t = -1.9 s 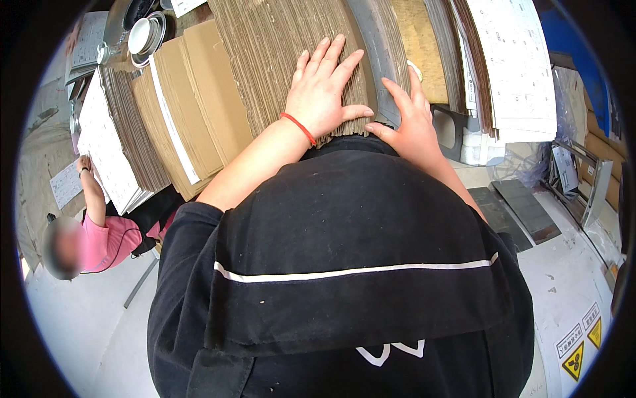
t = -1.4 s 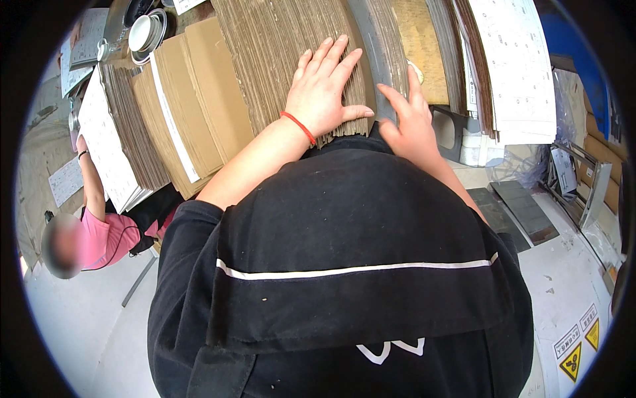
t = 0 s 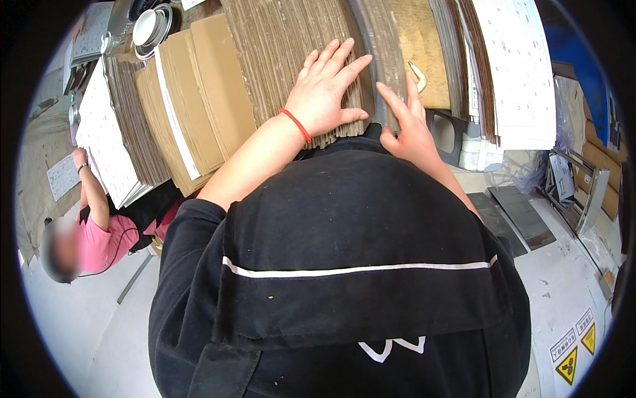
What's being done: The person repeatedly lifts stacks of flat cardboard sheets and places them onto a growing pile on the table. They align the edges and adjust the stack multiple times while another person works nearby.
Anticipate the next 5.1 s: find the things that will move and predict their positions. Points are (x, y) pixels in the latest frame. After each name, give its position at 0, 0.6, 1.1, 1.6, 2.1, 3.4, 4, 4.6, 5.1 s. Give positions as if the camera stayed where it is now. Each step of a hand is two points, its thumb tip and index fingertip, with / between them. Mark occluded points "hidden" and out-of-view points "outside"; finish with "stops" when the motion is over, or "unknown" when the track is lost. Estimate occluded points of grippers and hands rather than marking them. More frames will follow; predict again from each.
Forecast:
left hand: (362, 113)/(370, 55) (356, 115)/(349, 51) stops
right hand: (375, 128)/(378, 88) (365, 132)/(378, 89) (363, 129)/(372, 92) (362, 132)/(374, 90) (370, 125)/(377, 88) (361, 131)/(365, 83) (372, 125)/(370, 80) (355, 129)/(367, 81) (361, 130)/(363, 102)

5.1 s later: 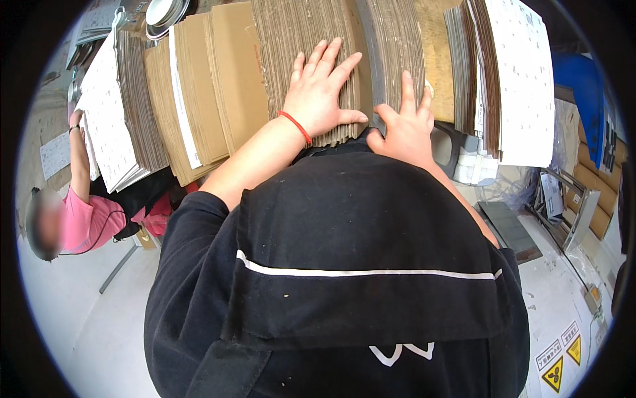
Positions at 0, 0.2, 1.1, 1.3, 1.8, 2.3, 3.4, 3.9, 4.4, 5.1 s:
right hand: (373, 134)/(377, 107) (362, 136)/(377, 110) (367, 133)/(373, 100) (360, 133)/(372, 101) (365, 131)/(372, 97) (359, 133)/(372, 94) (360, 129)/(371, 98) (369, 129)/(366, 90) (350, 134)/(360, 88) (342, 136)/(348, 86)

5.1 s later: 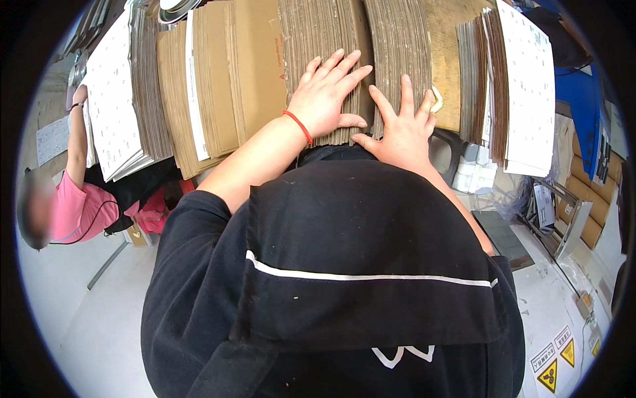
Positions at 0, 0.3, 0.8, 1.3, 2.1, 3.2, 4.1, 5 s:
stack of printed cardboard sheets: (356, 66) (357, 66) (359, 67) (358, 68) (358, 67) (378, 66) (371, 68) (371, 68)
right hand: (359, 137)/(371, 89) (360, 137)/(372, 88) (383, 135)/(376, 91) (356, 143)/(373, 111) (374, 138)/(369, 98) (446, 134)/(455, 92) (345, 131)/(366, 93) (344, 129)/(367, 89)

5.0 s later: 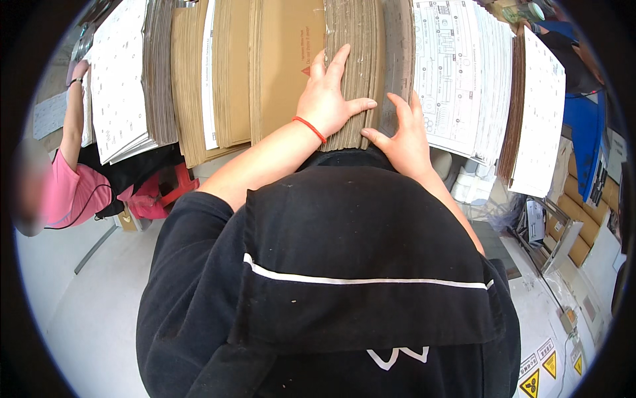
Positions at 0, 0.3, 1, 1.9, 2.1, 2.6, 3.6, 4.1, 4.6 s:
right hand: (364, 132)/(391, 95) (366, 133)/(393, 94) (382, 124)/(396, 92) (371, 126)/(391, 91) (357, 131)/(382, 92) (359, 133)/(385, 92) (364, 132)/(386, 91) (366, 133)/(385, 89) (356, 129)/(374, 90)

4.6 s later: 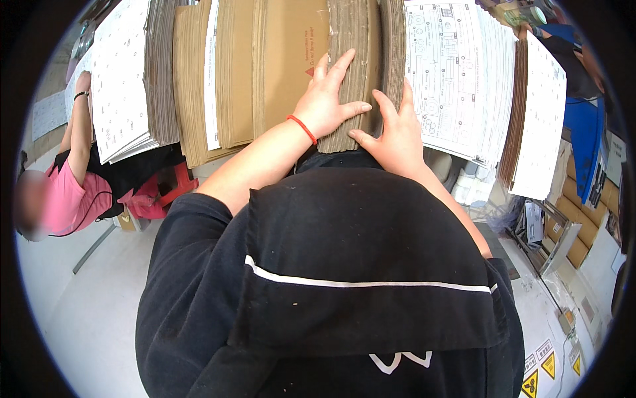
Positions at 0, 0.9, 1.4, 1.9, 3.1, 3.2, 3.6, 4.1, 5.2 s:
stack of printed cardboard sheets: (403, 78) (403, 75) (476, 77) (489, 91) (483, 68) (489, 70) (457, 75) stops
stack of brown cardboard sheets: (270, 70) (270, 70) (270, 70) (270, 70) (270, 70) (270, 70) (270, 70) (308, 49) (343, 51)
left hand: (366, 109)/(350, 51) (357, 106)/(345, 52) (398, 101)/(394, 67) (397, 93)/(390, 68) (435, 98)/(445, 68) (444, 116)/(453, 90) (373, 59)/(373, 67) (285, 78)/(253, 59) (340, 98)/(314, 63)
right hand: (359, 131)/(378, 92) (362, 132)/(382, 87) (438, 146)/(453, 127) (473, 158)/(471, 147) (412, 102)/(403, 97) (410, 105)/(398, 97) (428, 145)/(413, 136) (415, 192)/(419, 194) (385, 83)/(380, 78)

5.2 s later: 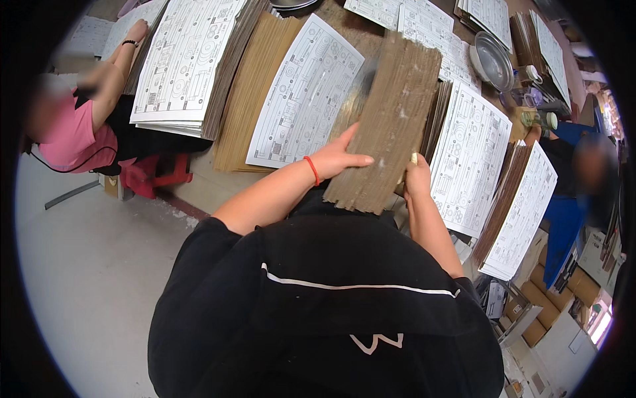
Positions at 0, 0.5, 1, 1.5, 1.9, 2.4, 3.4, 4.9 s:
stack of brown cardboard sheets: (388, 124) (389, 123) (390, 126) (384, 139) (383, 140) (388, 143) stops
small cream-handled tool: (414, 159) (410, 163) (405, 167) (415, 175) (415, 175) hidden hidden hidden
left hand: (372, 163)/(357, 122) (381, 157)/(356, 102) (395, 164)/(397, 106) (385, 180)/(388, 119) stops
right hand: (404, 157)/(401, 151) (399, 161)/(396, 155) (394, 168)/(401, 165) (384, 189)/(391, 173) (382, 192)/(394, 174) (379, 201)/(404, 175) (375, 201)/(405, 174) (378, 196)/(418, 169)

